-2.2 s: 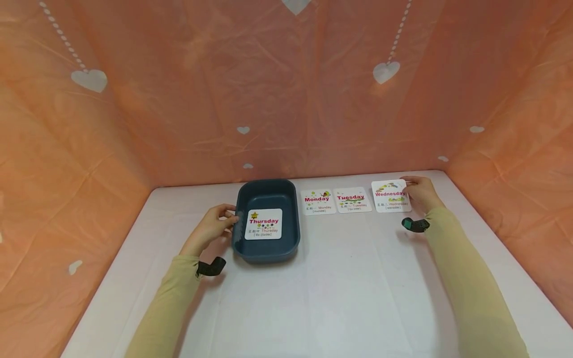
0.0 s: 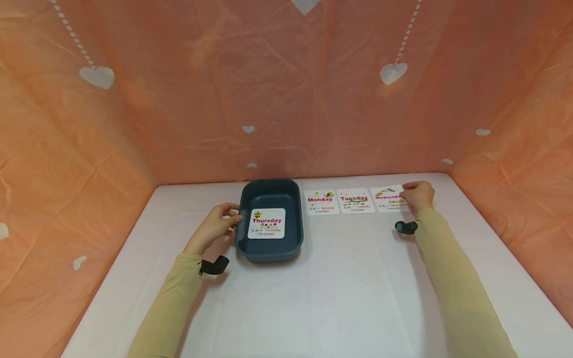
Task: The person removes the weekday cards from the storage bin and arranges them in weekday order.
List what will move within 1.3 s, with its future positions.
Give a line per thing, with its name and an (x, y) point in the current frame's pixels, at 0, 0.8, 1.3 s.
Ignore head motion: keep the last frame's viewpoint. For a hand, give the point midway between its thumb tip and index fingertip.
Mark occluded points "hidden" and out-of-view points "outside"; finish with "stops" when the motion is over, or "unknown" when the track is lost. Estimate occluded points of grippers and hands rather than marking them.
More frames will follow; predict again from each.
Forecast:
right hand: (399, 190) (401, 189) (388, 179)

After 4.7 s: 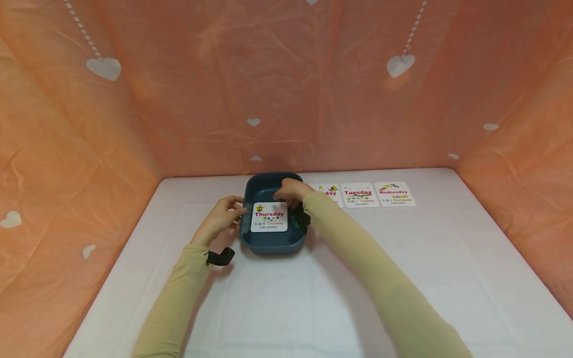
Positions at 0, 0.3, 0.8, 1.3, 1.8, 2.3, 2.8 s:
white Thursday card: (269, 217) (269, 218) (272, 232) (273, 233) (272, 234) (271, 231) (270, 229)
right hand: (274, 195) (275, 196) (275, 209) (275, 218) stops

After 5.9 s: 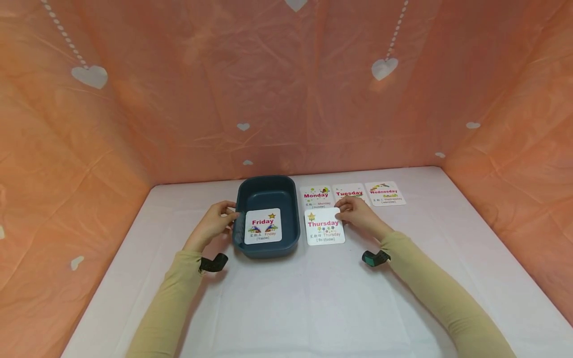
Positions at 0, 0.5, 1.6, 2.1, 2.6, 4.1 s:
right hand: (333, 214) (332, 215) (332, 216) (332, 216) (331, 216) (274, 187)

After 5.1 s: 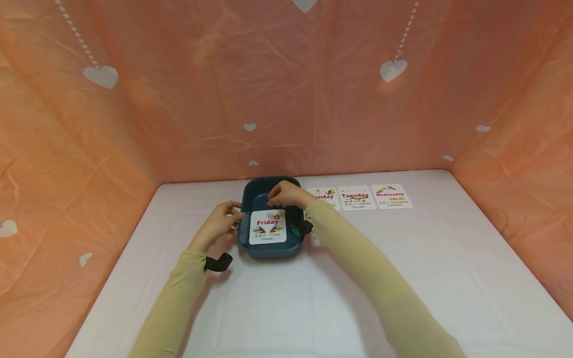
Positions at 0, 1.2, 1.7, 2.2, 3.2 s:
white Friday card: (268, 227) (266, 232) (266, 232) (266, 216) (268, 206)
right hand: (265, 201) (268, 212) (271, 217) (272, 203) (275, 193)

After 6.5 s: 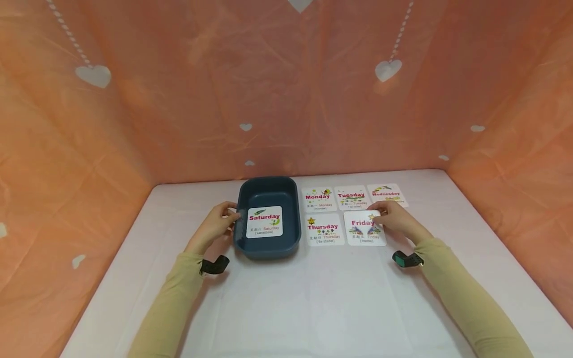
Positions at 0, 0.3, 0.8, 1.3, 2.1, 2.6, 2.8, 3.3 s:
right hand: (368, 216) (367, 217) (368, 215) (367, 215) (367, 215) (352, 196) (341, 191) (309, 184)

